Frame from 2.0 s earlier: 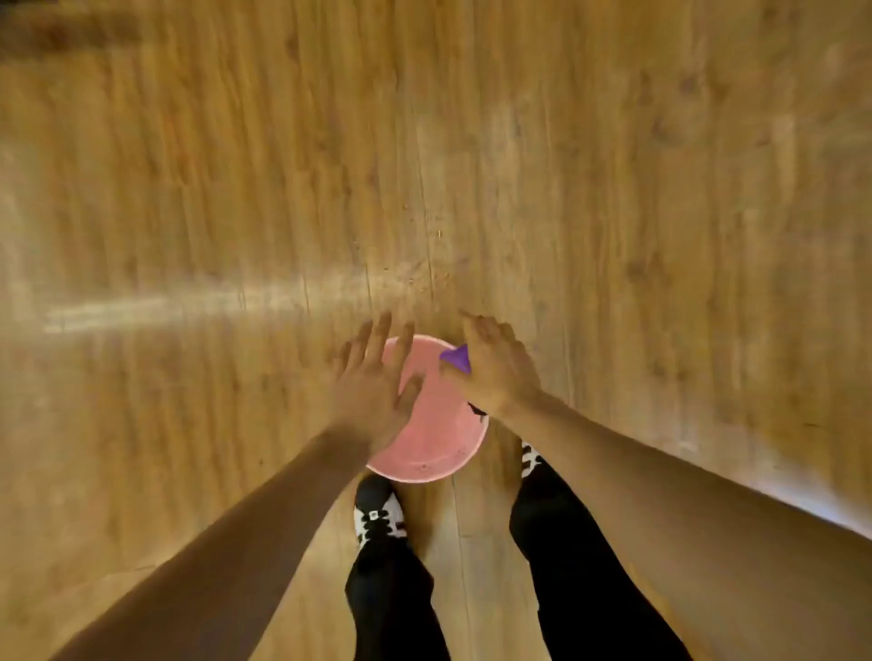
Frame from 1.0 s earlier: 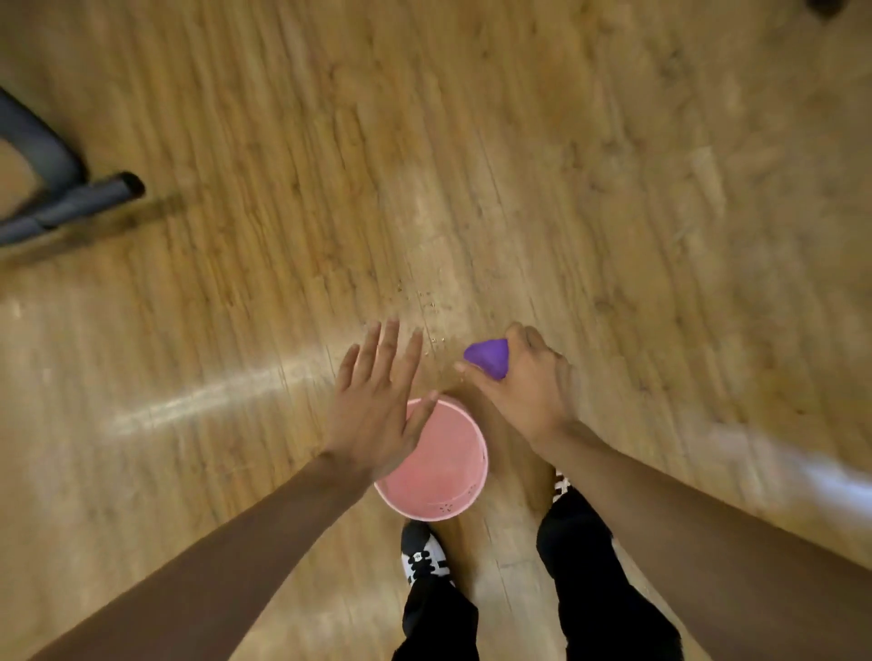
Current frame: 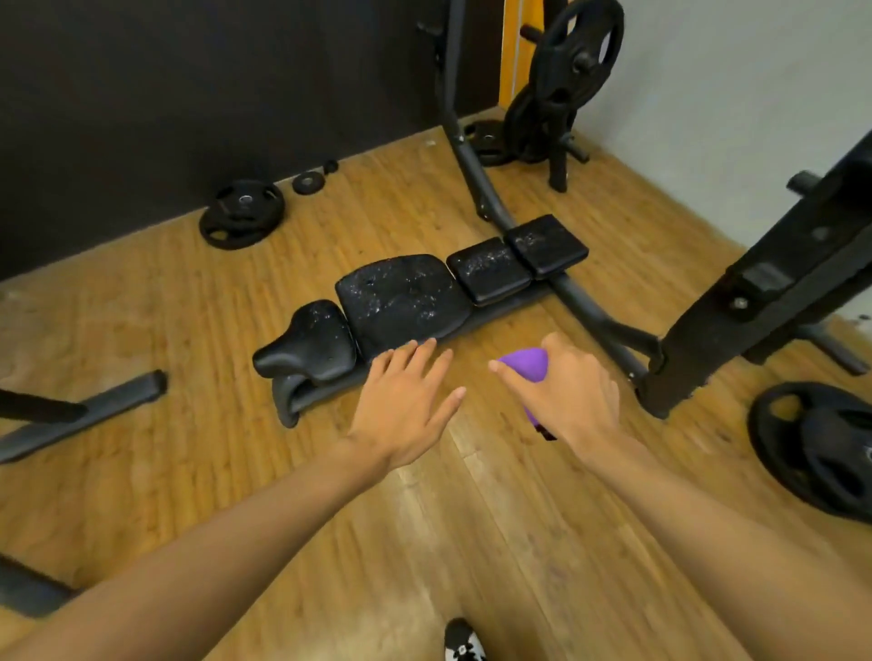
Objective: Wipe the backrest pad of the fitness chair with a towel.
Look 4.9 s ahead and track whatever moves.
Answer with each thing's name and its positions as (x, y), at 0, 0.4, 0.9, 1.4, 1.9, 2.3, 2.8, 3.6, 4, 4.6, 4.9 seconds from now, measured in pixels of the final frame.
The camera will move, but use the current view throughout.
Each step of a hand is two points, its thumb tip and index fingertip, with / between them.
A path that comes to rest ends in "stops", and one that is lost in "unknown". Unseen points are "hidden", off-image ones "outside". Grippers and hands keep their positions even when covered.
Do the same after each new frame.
purple towel: (527, 365) (535, 256) (543, 238) (570, 263) (553, 264) (582, 255) (584, 254) (553, 260) (550, 267) (551, 263) (580, 249)
left hand: (463, 386)/(446, 352) (485, 259)/(474, 252) (510, 231)/(512, 228) (535, 271)/(544, 260) stops
right hand: (490, 361)/(542, 367) (512, 245)/(543, 261) (531, 228)/(550, 241) (565, 257)/(573, 264) (552, 265)/(566, 262) (581, 255)/(590, 258) (582, 256)/(589, 256) (558, 261)/(569, 256) (550, 266)/(564, 267) (551, 263)/(568, 264) (582, 251)/(594, 252)

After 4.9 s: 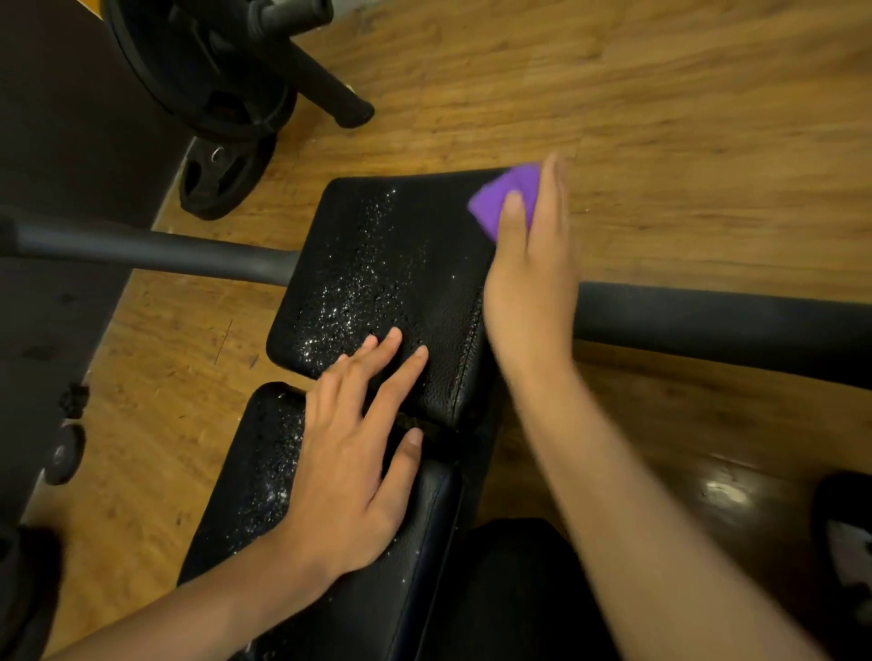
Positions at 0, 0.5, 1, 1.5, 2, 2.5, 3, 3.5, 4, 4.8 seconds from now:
purple towel: (505, 195) (513, 178) (502, 171) (482, 176) (486, 193) (496, 190) (488, 196) (484, 262) (466, 334) (514, 189)
right hand: (519, 198)/(552, 159) (524, 178)/(556, 142) (509, 158)/(565, 106) (495, 164)/(527, 100) (511, 168)/(547, 125) (515, 174)/(553, 140) (507, 171)/(530, 138) (497, 246)/(546, 212) (461, 327)/(526, 272) (525, 188)/(540, 167)

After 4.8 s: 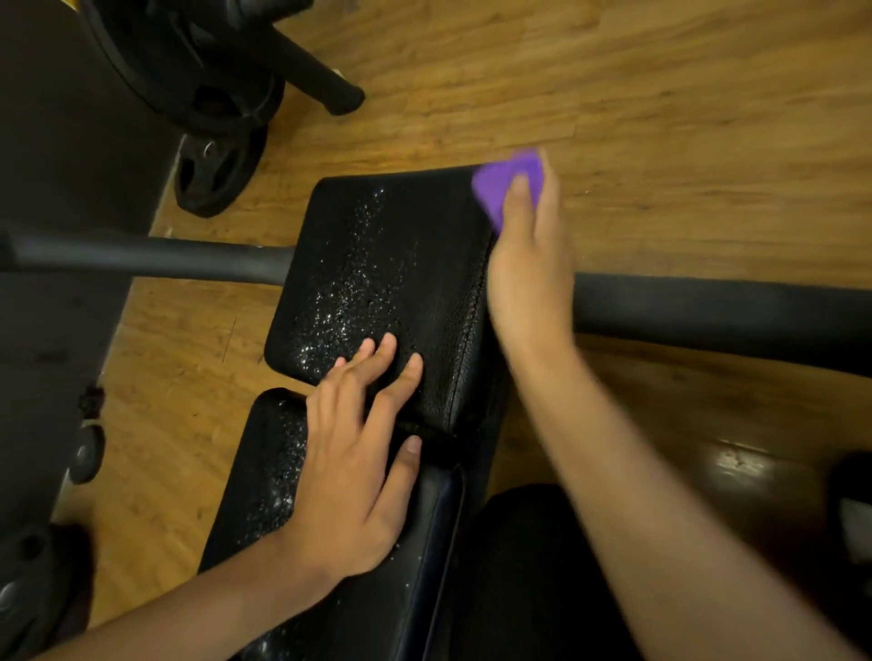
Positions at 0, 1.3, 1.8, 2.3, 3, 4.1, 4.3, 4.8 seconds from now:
purple towel: (504, 184) (468, 376) (486, 256) (498, 169) (504, 193) (512, 150) (484, 354) (482, 283)
right hand: (514, 185)/(531, 159) (471, 375)/(523, 319) (487, 262)/(542, 222) (505, 154)/(538, 134) (490, 182)/(542, 161) (501, 141)/(546, 116) (460, 360)/(523, 298) (473, 290)/(530, 235)

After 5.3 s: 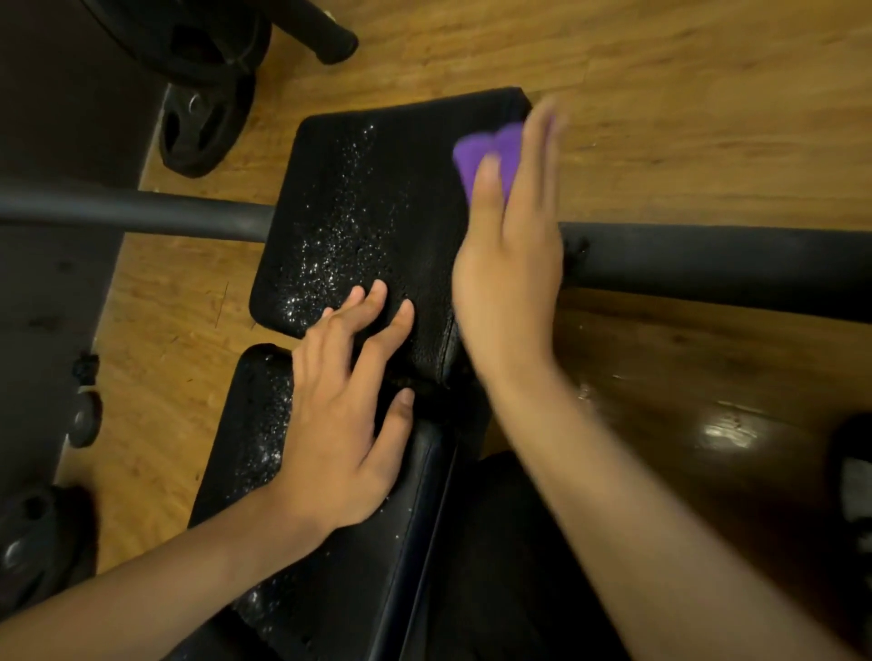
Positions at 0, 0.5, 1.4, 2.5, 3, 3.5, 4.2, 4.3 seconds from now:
purple towel: (490, 155) (461, 224) (483, 154) (451, 274) (490, 193) (485, 179) (454, 294) (483, 179)
right hand: (498, 163)/(552, 109) (464, 230)/(526, 158) (472, 170)/(535, 111) (433, 294)/(478, 210) (476, 219)/(537, 163) (477, 200)/(539, 137) (433, 305)/(519, 234) (477, 184)/(552, 123)

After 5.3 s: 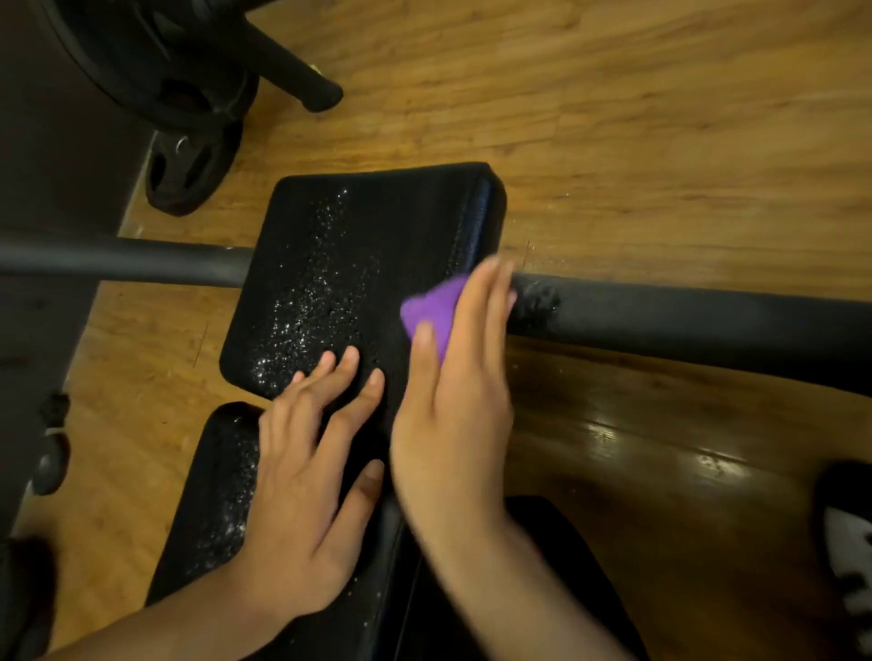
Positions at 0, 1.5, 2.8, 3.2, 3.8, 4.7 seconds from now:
purple towel: (435, 311) (440, 265) (304, 189) (392, 196) (393, 195) (280, 191)
left hand: (381, 449)/(376, 367) (378, 458)/(381, 368) (383, 454)/(356, 354) stops
right hand: (420, 315)/(494, 246) (431, 278)/(494, 203) (307, 185)/(297, 163) (392, 198)/(368, 164) (392, 198)/(369, 164) (275, 186)/(268, 158)

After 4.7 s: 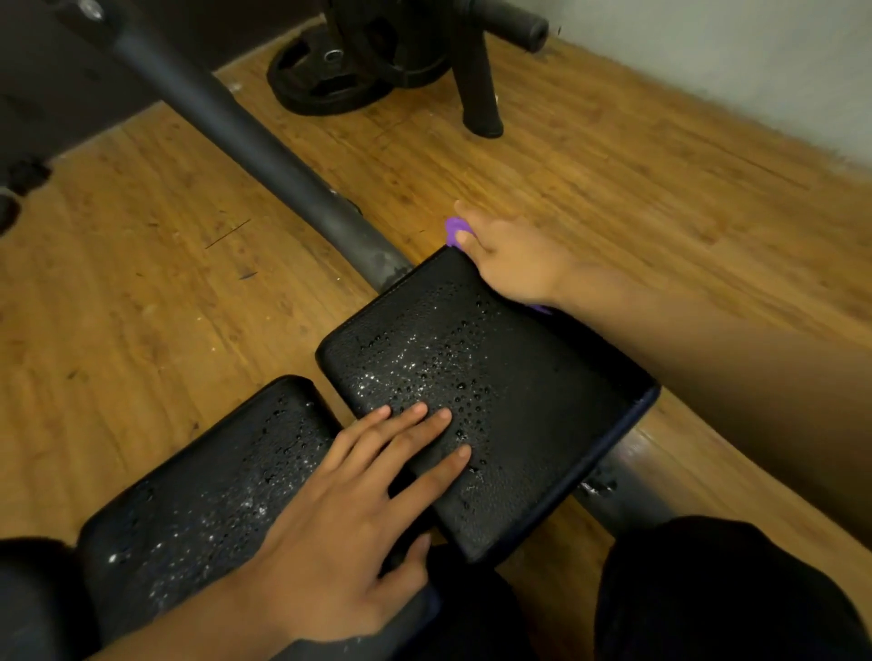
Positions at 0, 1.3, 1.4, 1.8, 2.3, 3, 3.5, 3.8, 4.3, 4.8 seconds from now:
purple towel: (458, 232) (443, 221) (458, 227) (523, 285) (575, 324) (565, 320) (492, 255) (532, 295) (581, 334) (468, 245)
right hand: (463, 232)/(465, 198) (451, 218)/(439, 202) (468, 235)/(459, 227) (529, 290)/(519, 246) (569, 338)/(549, 282) (569, 332)/(553, 284) (502, 267)/(496, 234) (540, 302)/(527, 259) (590, 345)/(555, 293) (464, 254)/(456, 214)

